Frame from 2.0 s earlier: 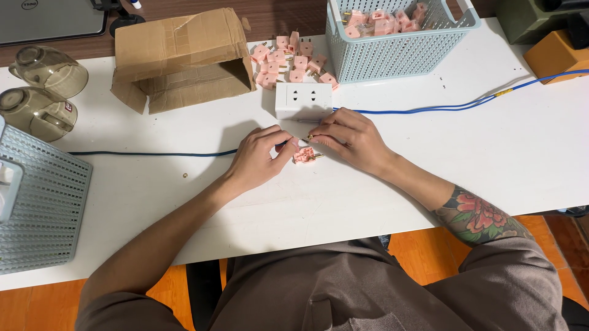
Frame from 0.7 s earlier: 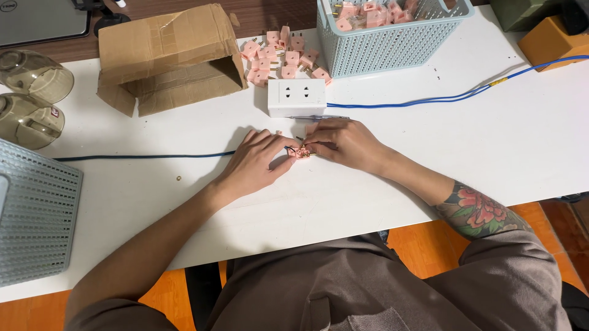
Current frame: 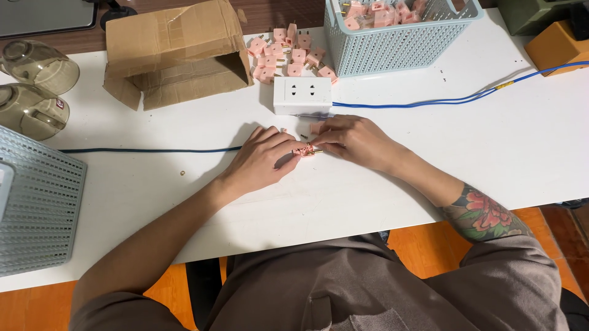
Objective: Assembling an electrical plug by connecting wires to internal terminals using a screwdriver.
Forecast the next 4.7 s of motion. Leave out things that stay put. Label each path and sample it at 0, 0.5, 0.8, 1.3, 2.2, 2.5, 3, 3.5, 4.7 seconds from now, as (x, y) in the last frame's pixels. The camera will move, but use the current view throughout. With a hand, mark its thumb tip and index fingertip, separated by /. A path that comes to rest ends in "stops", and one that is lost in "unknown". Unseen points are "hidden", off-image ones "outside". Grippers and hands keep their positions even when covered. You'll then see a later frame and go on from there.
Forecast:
clear purple tester screwdriver: (317, 116) (329, 118) (332, 108) (331, 111) (324, 122) (320, 120) (315, 124) stops
right hand: (320, 148)/(316, 146) (339, 125)/(337, 114) (332, 118)/(330, 102) (333, 111)/(329, 82) (328, 122)/(316, 96) (318, 128)/(317, 95) (315, 127)/(310, 110) stops

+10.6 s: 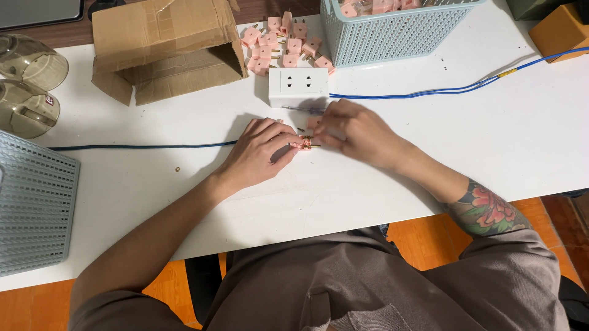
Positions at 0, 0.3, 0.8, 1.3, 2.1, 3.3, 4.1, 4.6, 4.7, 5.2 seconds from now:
brass plug pin: (314, 145) (311, 145) (308, 141) (304, 140) (303, 142) (301, 135) (302, 137) (307, 139) stops
left hand: (296, 149)/(297, 146) (297, 147)/(298, 146) (299, 144)/(297, 141) (297, 140)/(295, 146) (301, 144)/(297, 142) (295, 137)/(296, 145) (296, 137)/(298, 142) (297, 148)/(297, 139) (293, 149)/(296, 141) (295, 145)/(294, 141)
right hand: (315, 140)/(317, 132) (315, 148)/(317, 143) (312, 146)/(313, 141) (307, 144)/(308, 140) (305, 146)/(305, 140) (304, 141)/(304, 136) (304, 141)/(305, 135) (312, 140)/(314, 135) (316, 141)/(316, 135) (313, 147)/(313, 142)

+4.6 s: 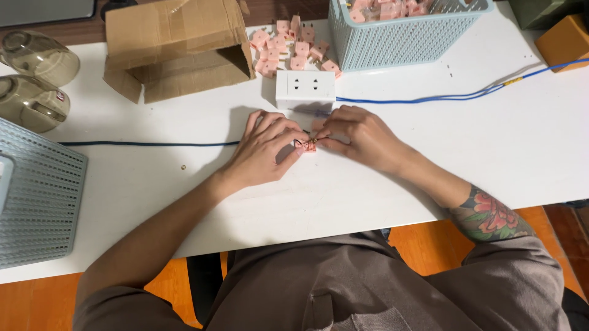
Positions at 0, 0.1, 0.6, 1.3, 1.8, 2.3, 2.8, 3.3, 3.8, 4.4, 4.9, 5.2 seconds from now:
clear purple tester screwdriver: (318, 113) (318, 113) (318, 113) (318, 113) (318, 113) (318, 113) (318, 113) (331, 111) (343, 104) (331, 122) (324, 127) (320, 127)
right hand: (318, 142)/(320, 137) (321, 143)/(322, 137) (318, 149)/(318, 144) (312, 148)/(312, 142) (316, 145)/(312, 143) (319, 148)/(316, 146) (325, 133)/(322, 132) (343, 118)/(344, 107) (344, 101)/(338, 77) (333, 122)/(322, 102) (320, 129)/(319, 107) (316, 130)/(313, 110)

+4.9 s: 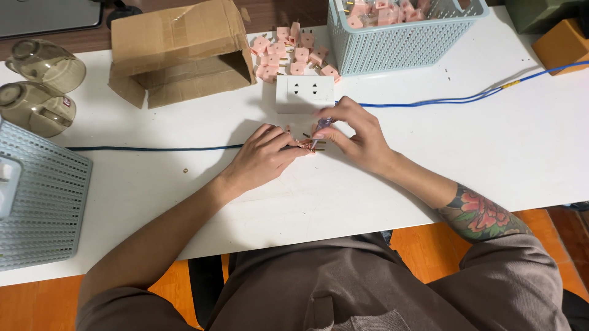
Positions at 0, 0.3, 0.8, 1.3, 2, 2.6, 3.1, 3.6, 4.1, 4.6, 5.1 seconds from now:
clear purple tester screwdriver: (320, 130) (316, 130) (317, 133) (319, 135) (317, 136) (316, 137) (319, 132) (316, 132) (316, 135) (345, 113) (354, 114)
left hand: (297, 149)/(304, 153) (297, 148)/(302, 154) (297, 148)/(300, 154) (298, 148)/(302, 153) (298, 149)/(300, 154) (298, 149)/(302, 154) (299, 149)/(303, 154) (297, 148)/(303, 153) (298, 148)/(303, 153) (289, 135)/(292, 125) (291, 135)/(293, 123)
right hand: (317, 133)/(316, 111) (313, 133)/(310, 114) (317, 133)/(307, 118) (316, 141)/(311, 124) (319, 136)/(308, 120) (317, 135)/(309, 121) (318, 132)/(312, 116) (313, 138)/(312, 120) (315, 136)/(309, 124) (345, 117)/(352, 95) (354, 116)/(360, 95)

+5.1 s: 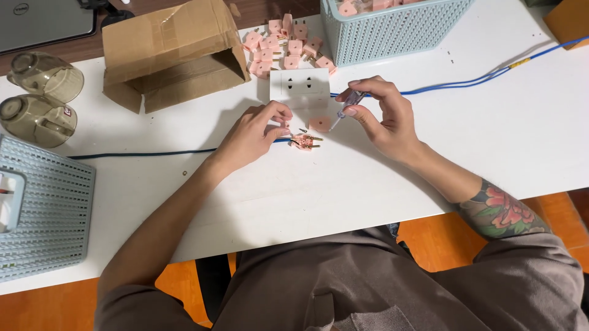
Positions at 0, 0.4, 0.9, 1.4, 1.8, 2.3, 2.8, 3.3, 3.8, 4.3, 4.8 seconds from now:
clear purple tester screwdriver: (347, 107) (342, 113) (328, 144) (346, 107) (329, 119) (328, 123) (308, 129) (311, 125) (309, 127) (313, 128) (339, 93)
small pink cord clamp: (285, 126) (299, 135) (299, 138) (297, 140) (295, 141) (294, 142) hidden hidden hidden hidden (292, 144)
left hand: (287, 131)/(288, 118) (309, 147)/(308, 133) (310, 150)/(306, 132) (309, 151)/(303, 133) (310, 151)/(302, 134) (309, 151)/(302, 135) (313, 153)/(305, 130) (309, 152)/(302, 133) stops
right hand: (348, 108)/(352, 86) (338, 115)/(332, 91) (320, 148)/(330, 150) (335, 118)/(327, 94) (327, 123)/(321, 95) (330, 124)/(319, 95) (308, 127)/(294, 110) (307, 130)/(305, 111) (311, 130)/(304, 112) (309, 134)/(304, 111) (347, 92)/(347, 70)

